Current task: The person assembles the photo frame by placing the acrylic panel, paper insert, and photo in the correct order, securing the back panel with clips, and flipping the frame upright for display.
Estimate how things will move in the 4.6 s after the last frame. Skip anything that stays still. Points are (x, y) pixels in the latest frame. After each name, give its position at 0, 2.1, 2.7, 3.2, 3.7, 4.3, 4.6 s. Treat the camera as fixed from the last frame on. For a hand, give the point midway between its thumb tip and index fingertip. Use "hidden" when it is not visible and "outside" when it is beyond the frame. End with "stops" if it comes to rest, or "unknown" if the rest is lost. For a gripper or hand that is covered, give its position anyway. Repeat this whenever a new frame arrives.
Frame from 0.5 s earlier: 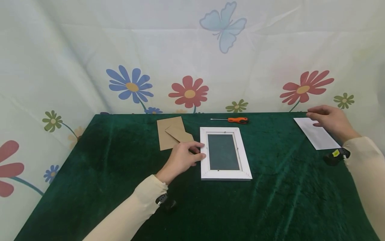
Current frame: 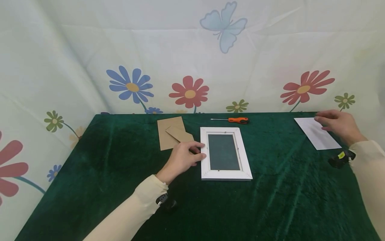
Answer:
white photo sheet: (317, 134) (314, 129) (314, 121) (305, 112) (291, 112) (276, 112) (267, 112)
right hand: (310, 116) (321, 127) (321, 117) (310, 108) (297, 108) (284, 108) (275, 110)

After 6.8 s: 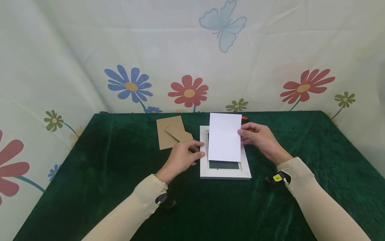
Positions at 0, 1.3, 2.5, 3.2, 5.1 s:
white photo sheet: (225, 137) (224, 147) (223, 148) stops
right hand: (233, 130) (231, 141) (228, 132) stops

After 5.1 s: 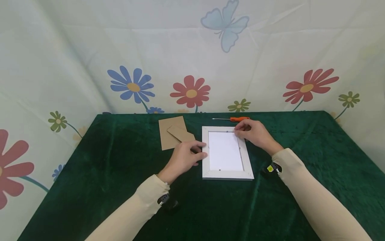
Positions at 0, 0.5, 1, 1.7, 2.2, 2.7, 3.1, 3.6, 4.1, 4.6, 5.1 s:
left hand: (202, 150) (202, 150) (202, 150) (202, 150) (200, 146) (189, 128) (178, 120) (164, 114) (158, 115) (158, 120) (159, 122)

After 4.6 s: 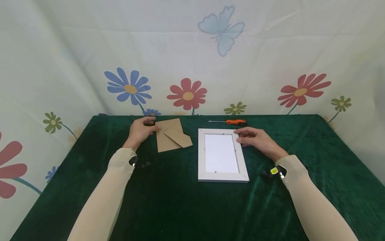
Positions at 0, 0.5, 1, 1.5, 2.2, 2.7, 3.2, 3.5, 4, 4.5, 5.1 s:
brown back panel with stand: (170, 135) (171, 135) (171, 135) (170, 135) (170, 133) (172, 130) (178, 124) (183, 125) (197, 127) (210, 130) (216, 137)
left hand: (155, 122) (156, 124) (156, 126) (155, 125) (154, 117) (155, 112) (160, 108) (165, 109) (176, 109) (190, 111) (199, 118)

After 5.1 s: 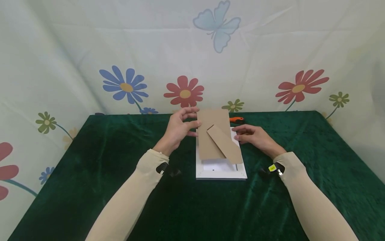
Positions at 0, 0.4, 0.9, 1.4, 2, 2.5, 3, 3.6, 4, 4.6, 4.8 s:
brown back panel with stand: (214, 134) (217, 139) (218, 144) (218, 146) (218, 146) (218, 148) stops
left hand: (196, 116) (199, 120) (201, 124) (201, 126) (201, 128) (201, 129) (201, 131) stops

